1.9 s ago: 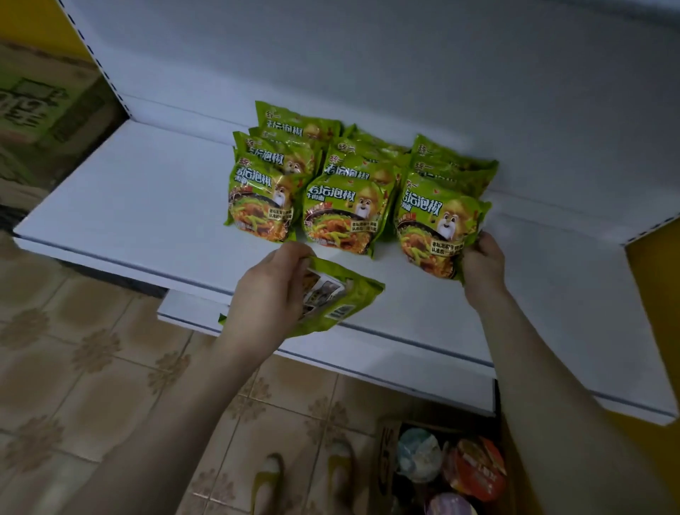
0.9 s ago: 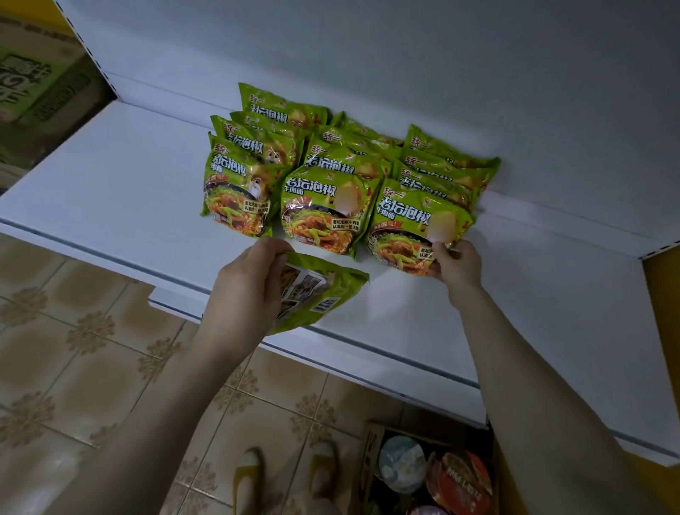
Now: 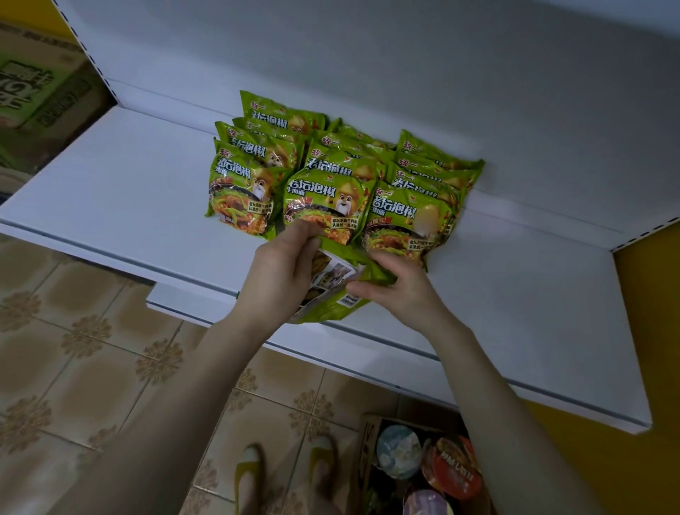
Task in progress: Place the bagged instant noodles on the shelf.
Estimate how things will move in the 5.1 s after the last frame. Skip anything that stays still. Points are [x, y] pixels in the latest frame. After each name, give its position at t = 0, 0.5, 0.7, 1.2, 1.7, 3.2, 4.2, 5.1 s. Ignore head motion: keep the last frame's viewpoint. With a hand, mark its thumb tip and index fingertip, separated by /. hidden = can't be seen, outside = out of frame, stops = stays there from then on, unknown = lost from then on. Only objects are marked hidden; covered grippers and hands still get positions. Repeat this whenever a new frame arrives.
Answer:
green instant noodle bag: [329, 282] [266, 266] [219, 265] [112, 273] [127, 261] [290, 232] [296, 259] [296, 259]
left hand: [314, 237]/[321, 232] [272, 268]/[254, 243] [255, 266]/[223, 263] [188, 224]/[184, 244] [185, 263]/[175, 239] [279, 282]/[262, 272] [307, 427]/[308, 433] outside
right hand: [344, 286]/[345, 268] [327, 266]/[325, 249] [306, 258]/[332, 226] [230, 271]/[239, 249] [260, 258]/[264, 233] [326, 249]/[349, 234] [445, 388]/[457, 381] outside

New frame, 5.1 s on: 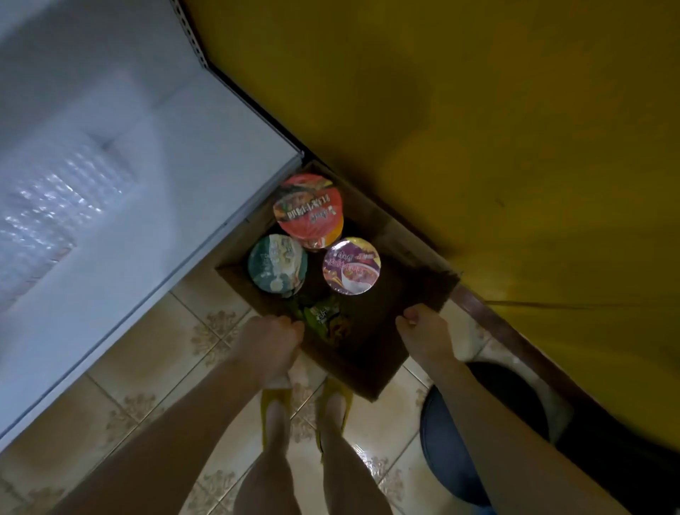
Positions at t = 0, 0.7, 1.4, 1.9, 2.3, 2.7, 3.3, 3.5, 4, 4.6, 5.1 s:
green instant noodle bag: [329, 320] [329, 311] [354, 311] [365, 327] [387, 328] [407, 331] hidden hidden hidden hidden outside
green instant noodle bag: hidden hidden [322, 320] [319, 314] [343, 323] [293, 355] hidden hidden hidden hidden hidden
left hand: [302, 333]/[297, 328] [308, 303]/[307, 302] [320, 306]/[319, 305] [331, 308]/[334, 310] [319, 321]/[325, 316] [238, 400]/[235, 373] unknown
right hand: [400, 316]/[404, 313] [311, 321]/[325, 314] [362, 317]/[362, 315] [380, 329]/[378, 322] [406, 329]/[407, 331] [444, 301]/[432, 307] unknown

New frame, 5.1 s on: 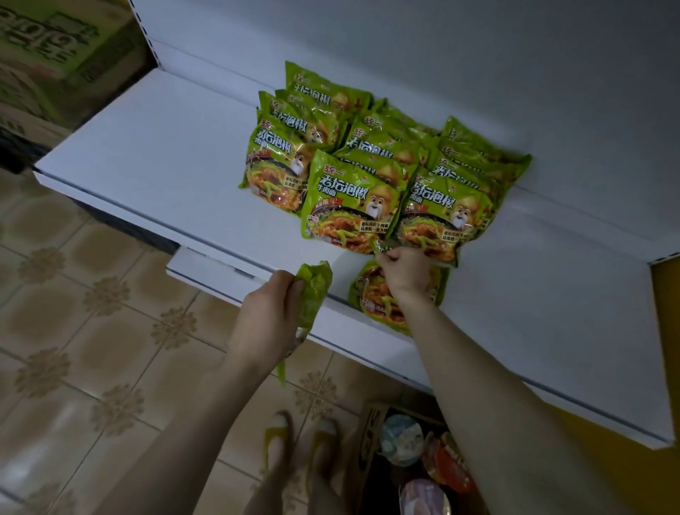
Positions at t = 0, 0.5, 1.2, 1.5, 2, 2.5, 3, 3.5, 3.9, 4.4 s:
green instant noodle bag: [393, 292] [395, 292] [439, 251] [439, 233] [426, 241] [432, 243] stops
green instant noodle bag: [308, 304] [318, 301] [333, 298] [331, 294] [330, 288] [339, 273] [331, 262] [229, 257] [193, 226] [257, 172]
left hand: [295, 277]/[294, 291] [309, 274]/[305, 285] [324, 268]/[321, 278] [322, 263]/[320, 272] [321, 255]/[319, 265] [325, 241]/[328, 255] [290, 213]/[303, 220] [201, 219]/[201, 199] [151, 206]/[153, 204] [210, 231]/[197, 201]
right hand: [379, 252]/[377, 270] [429, 277]/[440, 288] [467, 256]/[471, 262] [465, 231]/[467, 239] [448, 242]/[457, 245] [434, 234]/[427, 246] [329, 269]/[321, 245] [249, 216]/[239, 190] [217, 242]/[232, 239] [274, 175]/[293, 159]

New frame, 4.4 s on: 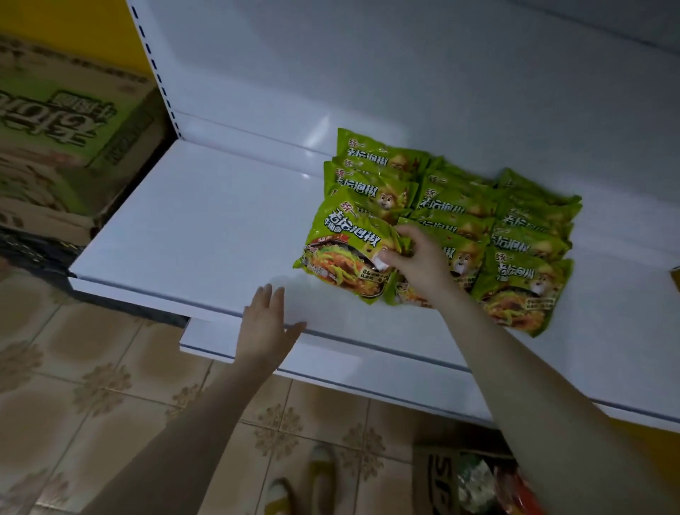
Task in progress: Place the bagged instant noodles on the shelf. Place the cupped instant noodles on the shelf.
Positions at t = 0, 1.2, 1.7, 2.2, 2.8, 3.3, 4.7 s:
left hand: [302, 315]/[277, 283] [344, 370]/[339, 361] outside outside outside outside outside
right hand: [379, 250]/[388, 229] [459, 270]/[457, 269] outside outside outside outside outside

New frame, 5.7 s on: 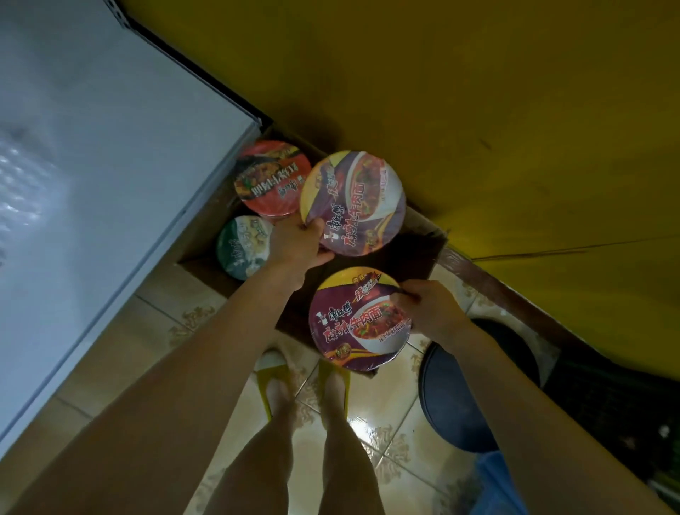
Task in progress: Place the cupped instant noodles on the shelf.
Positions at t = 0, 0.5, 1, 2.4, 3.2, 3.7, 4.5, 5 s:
purple instant noodle cup: [360, 317] [401, 439] hidden hidden hidden hidden hidden hidden
right hand: [392, 292]/[392, 304] [508, 352]/[489, 378] unknown

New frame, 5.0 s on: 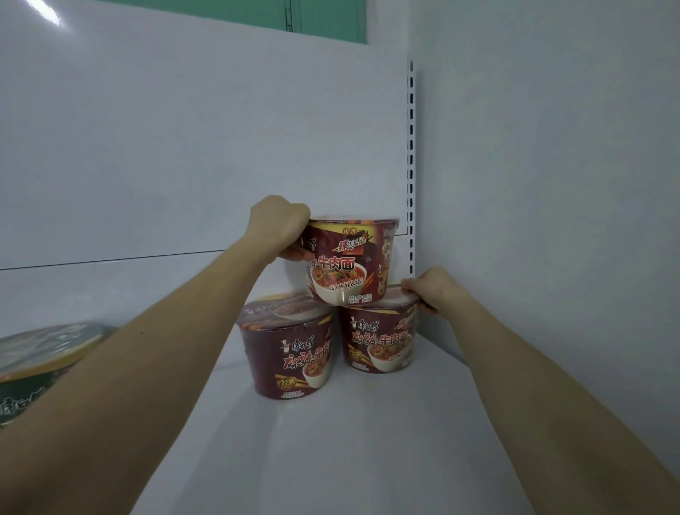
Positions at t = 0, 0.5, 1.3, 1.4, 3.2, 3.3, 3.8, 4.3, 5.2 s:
purple instant noodle cup: [379, 330] [392, 324] [364, 387] [364, 387] hidden hidden hidden hidden hidden
purple instant noodle cup: [350, 260] [345, 266] [327, 269] [327, 269] hidden hidden hidden hidden hidden
left hand: [295, 220]/[302, 231] [294, 231]/[301, 243] [394, 286]/[363, 310] [414, 350]/[379, 371] unknown
right hand: [405, 284]/[416, 294] [402, 285]/[415, 292] [440, 278]/[438, 282] [445, 281]/[442, 286] unknown

